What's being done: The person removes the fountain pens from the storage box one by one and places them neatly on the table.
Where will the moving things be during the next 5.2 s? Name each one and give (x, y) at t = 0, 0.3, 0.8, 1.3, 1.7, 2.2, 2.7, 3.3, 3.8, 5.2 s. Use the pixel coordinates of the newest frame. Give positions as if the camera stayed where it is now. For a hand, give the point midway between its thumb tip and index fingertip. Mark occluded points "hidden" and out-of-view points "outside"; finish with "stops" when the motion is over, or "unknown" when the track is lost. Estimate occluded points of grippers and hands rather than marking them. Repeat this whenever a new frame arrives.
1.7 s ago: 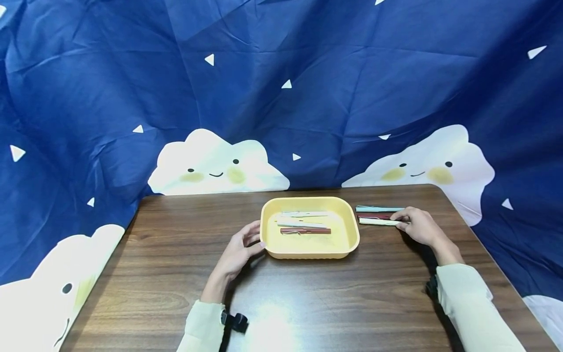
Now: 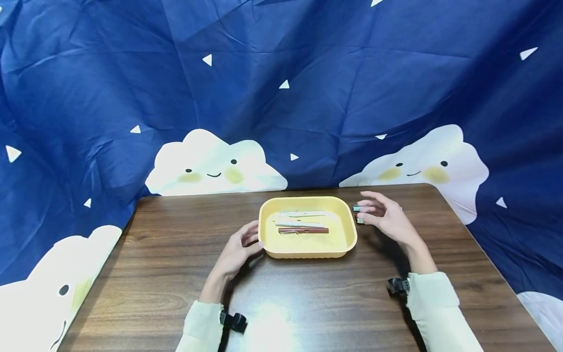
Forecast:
dark red fountain pen: (304, 230) (304, 230) (304, 230) (304, 230) (301, 230) (299, 233) (298, 230) (302, 225) (311, 222) (346, 218)
right hand: (365, 204) (350, 208) (328, 215) (316, 228) (314, 233) (314, 235) (315, 233) (320, 229) (330, 226) (364, 226)

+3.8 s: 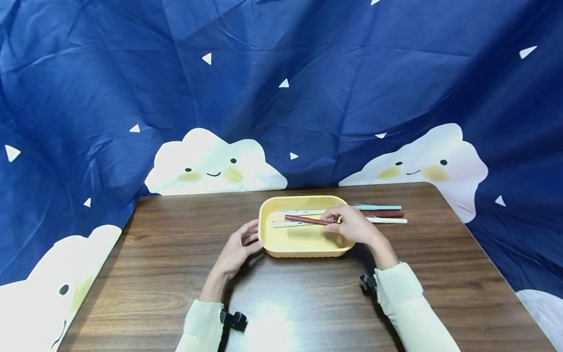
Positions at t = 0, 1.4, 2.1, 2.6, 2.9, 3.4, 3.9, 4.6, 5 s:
dark red fountain pen: (311, 221) (346, 218) (366, 219) (378, 222) (383, 227) stops
right hand: (330, 225) (364, 225) (383, 226) (395, 229) (401, 232) (403, 232) (403, 228) (405, 218) (395, 211)

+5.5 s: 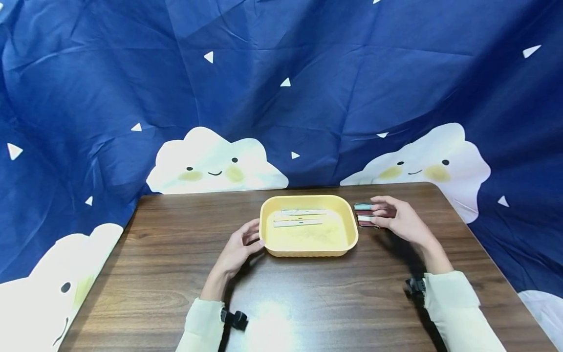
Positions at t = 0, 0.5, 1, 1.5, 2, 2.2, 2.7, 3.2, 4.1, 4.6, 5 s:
right hand: (377, 209) (357, 214) (340, 213) (329, 211) (320, 218) (319, 222) (316, 226) (318, 228) (319, 226) (322, 224) (326, 222)

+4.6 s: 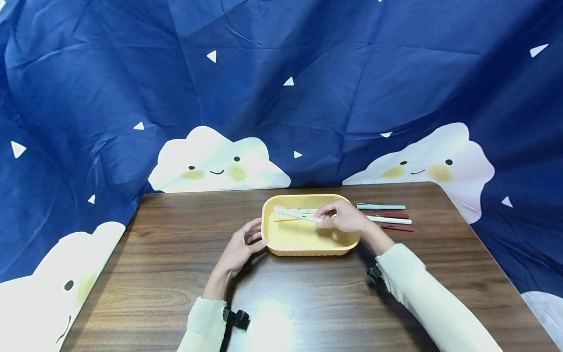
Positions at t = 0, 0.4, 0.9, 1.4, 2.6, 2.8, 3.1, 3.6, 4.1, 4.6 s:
pale blue fountain pen: (300, 215) (304, 213) (310, 212) (324, 210) (369, 216) (372, 217) (379, 222) (388, 230) stops
right hand: (324, 223) (328, 221) (335, 219) (349, 218) (394, 222) (396, 223) (403, 230) (411, 235) stops

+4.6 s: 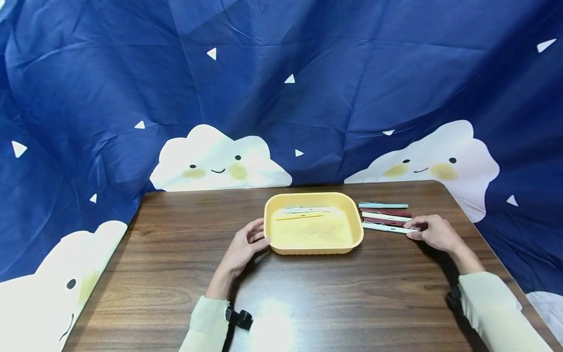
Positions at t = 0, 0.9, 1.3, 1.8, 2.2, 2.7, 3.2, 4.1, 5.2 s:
right hand: (411, 231) (411, 218) (399, 215) (389, 212) (378, 207) (358, 206) (337, 204) (322, 209) (318, 222)

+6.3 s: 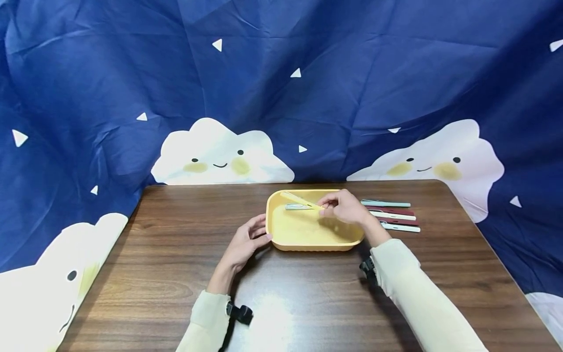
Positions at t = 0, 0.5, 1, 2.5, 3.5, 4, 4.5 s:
yellow fountain pen: (304, 201) (312, 198) (319, 201) (367, 219) (392, 230) stops
right hand: (326, 211) (335, 208) (344, 212) (394, 230) (415, 236) stops

